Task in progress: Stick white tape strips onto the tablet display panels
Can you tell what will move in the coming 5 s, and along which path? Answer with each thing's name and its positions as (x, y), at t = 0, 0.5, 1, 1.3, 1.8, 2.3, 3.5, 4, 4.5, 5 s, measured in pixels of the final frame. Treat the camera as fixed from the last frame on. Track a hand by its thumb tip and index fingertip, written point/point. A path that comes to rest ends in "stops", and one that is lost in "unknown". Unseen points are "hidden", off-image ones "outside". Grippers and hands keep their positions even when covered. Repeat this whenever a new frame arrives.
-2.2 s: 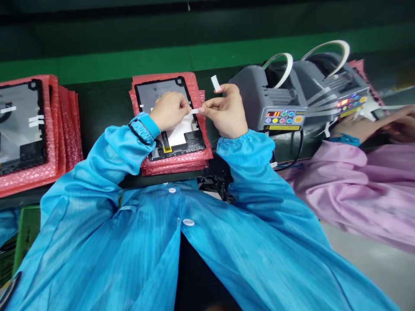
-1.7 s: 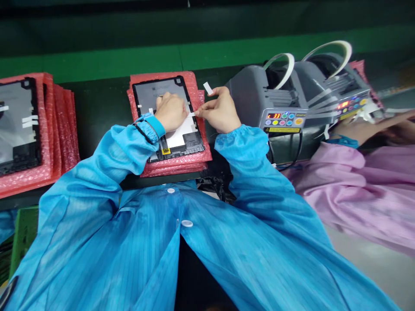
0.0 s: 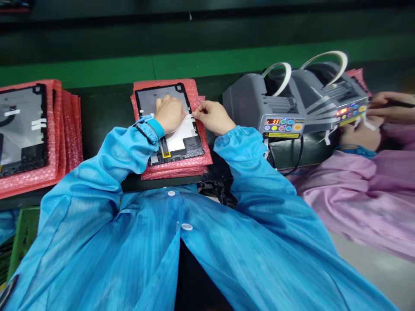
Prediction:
tablet display panel on pink bubble wrap: (169, 124) (169, 124) (171, 123) (161, 121) (24, 134) (18, 132) stops
white tape strip: (190, 121) (190, 121) (190, 121) (182, 117) (43, 128) (32, 130) stops
white tape strip: (189, 116) (188, 117) (189, 116) (181, 111) (40, 124) (32, 125) stops
white tape strip: hidden hidden hidden hidden hidden (262, 148) (165, 110) stops
white tape strip: hidden hidden hidden hidden hidden hidden hidden hidden (265, 141) (280, 146)
left hand: (182, 115)/(180, 119) (188, 119)/(182, 117) (140, 118)/(137, 125) (121, 116)/(119, 124) outside (94, 134)/(91, 127) (161, 128)/(166, 119) (161, 128)/(166, 115) (169, 117)/(171, 104) (181, 119)/(176, 108)
right hand: (186, 113)/(196, 116) (194, 123)/(188, 123) (195, 105)/(199, 110) unknown

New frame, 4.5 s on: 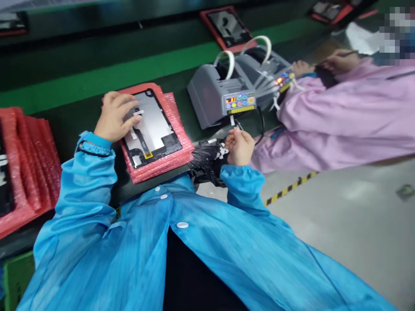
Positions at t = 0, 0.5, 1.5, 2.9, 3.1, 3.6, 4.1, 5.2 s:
white tape strip: (232, 120) (248, 121) (215, 92) (170, 100) (172, 101) (166, 113) (163, 116) (163, 120)
white tape strip: hidden hidden (193, 123) (168, 123) stops
left hand: (145, 118)/(144, 107) (156, 117)/(150, 110) (192, 120)/(182, 120) (165, 121)/(161, 125) (163, 121)/(158, 123) (163, 111)/(158, 115) (160, 113)/(155, 118) (159, 120)/(157, 115)
right hand: (233, 121)/(228, 134) (245, 123)/(242, 130) (192, 123)/(215, 108) (163, 119)/(174, 107) (165, 121)/(175, 109) (167, 109)/(172, 117) (163, 114)/(172, 116) (172, 123)/(164, 125)

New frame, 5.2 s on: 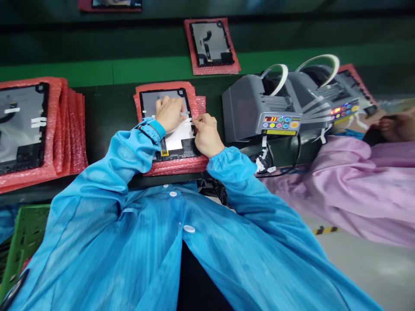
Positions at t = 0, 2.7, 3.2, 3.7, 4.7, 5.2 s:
tablet display panel on pink bubble wrap: (170, 126) (170, 126) (170, 126) (38, 119) (37, 17) (37, 17)
tablet display panel on pink bubble wrap: (211, 44) hidden (170, 123) stops
stack of panels in pink bubble wrap: (36, 136) (36, 136) (36, 136) (53, 130) (49, 36) (49, 36)
white tape strip: (189, 120) (32, 126) (32, 126) (48, 113) (35, 31) (35, 31)
white tape strip: (190, 124) (190, 124) (190, 124) (62, 118) (30, 31) (30, 31)
left hand: (184, 119)/(183, 113) outside outside/(25, 192) (9, 142)/(16, 138) (43, 36)/(60, 46) (147, 113)/(150, 112)

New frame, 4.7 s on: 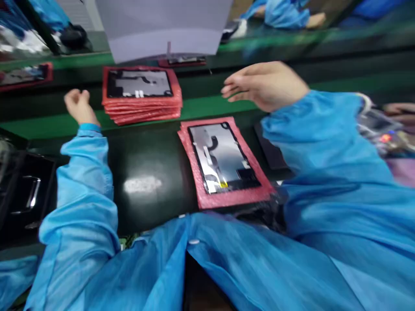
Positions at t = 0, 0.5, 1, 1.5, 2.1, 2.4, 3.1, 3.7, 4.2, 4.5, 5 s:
white tape strip: hidden (337, 174) (339, 172) (221, 140) (219, 140) (220, 142) hidden hidden hidden hidden hidden
white tape strip: hidden hidden hidden hidden hidden hidden (340, 170) (363, 170) (348, 145) (303, 133) (274, 131)
white tape strip: hidden hidden hidden hidden hidden hidden hidden (334, 169) (316, 168) (276, 154) (258, 153)
left hand: (126, 95)/(131, 99) (212, 150)/(210, 148) (215, 156)/(220, 149) (221, 161)/(218, 150) (225, 147)/(216, 146) (220, 161)/(218, 148) (245, 157)/(247, 139) (248, 157)/(247, 143) (296, 164)/(277, 157) (260, 150)/(247, 153) (244, 150)/(238, 154)
right hand: (232, 88)/(229, 91) (344, 181)/(332, 185) (333, 176)/(335, 182) (221, 137)/(226, 140) (216, 141)/(223, 143) unknown

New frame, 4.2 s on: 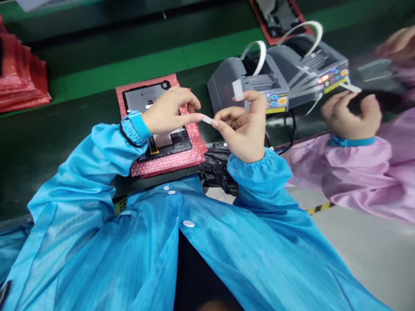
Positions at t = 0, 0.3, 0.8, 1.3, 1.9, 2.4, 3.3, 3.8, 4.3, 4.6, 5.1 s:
tablet display panel on pink bubble wrap: (158, 122) (158, 122) (158, 122) (158, 122) (158, 122) (158, 122) (158, 122) (144, 121) (75, 151) (73, 146) (73, 146)
white tape strip: hidden hidden hidden hidden hidden hidden hidden (133, 107) (59, 143) hidden hidden
white tape strip: (238, 89) (206, 83) (194, 85) (190, 92) (187, 101) (177, 109) (176, 114) (162, 113) (92, 145) stops
white tape strip: (207, 119) (183, 112) (179, 113) (179, 116) (177, 117) (177, 117) (177, 117) (161, 119) (93, 149) stops
left hand: (203, 119)/(194, 115) (181, 110)/(173, 115) (175, 112)/(172, 118) (176, 115)/(171, 120) (171, 100)/(168, 104) (171, 108)/(169, 113) (163, 109)/(156, 108) (109, 123)/(109, 129) (53, 154)/(51, 153) (72, 125)/(70, 116) (140, 114)/(145, 113)
right hand: (207, 123)/(231, 105) (184, 115)/(203, 97) (176, 111)/(197, 95) (179, 118)/(191, 100) (184, 101)/(191, 107) (176, 106)/(185, 108) (177, 106)/(191, 111) (164, 108)/(167, 110) (96, 142)/(97, 148) (243, 122)/(242, 136) (248, 121)/(248, 132)

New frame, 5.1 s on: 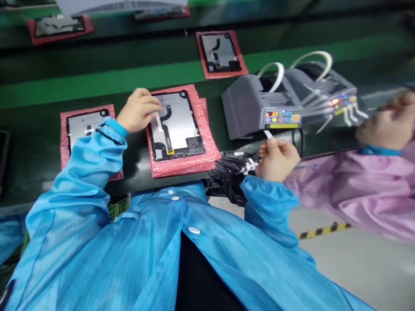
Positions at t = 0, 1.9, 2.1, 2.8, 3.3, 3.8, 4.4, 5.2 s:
tablet display panel on pink bubble wrap: (220, 54) hidden hidden (176, 122) stops
white tape strip: (268, 134) (168, 111) (168, 111) hidden hidden hidden hidden hidden
white tape strip: hidden hidden hidden hidden (268, 133) (185, 103) (171, 104) hidden
left hand: (159, 114)/(162, 114) (167, 130)/(169, 115) (158, 98)/(157, 92) (151, 135)/(148, 117) (156, 117)/(153, 114) (166, 127)/(172, 117) (168, 127)/(174, 110) (190, 116)/(193, 105)

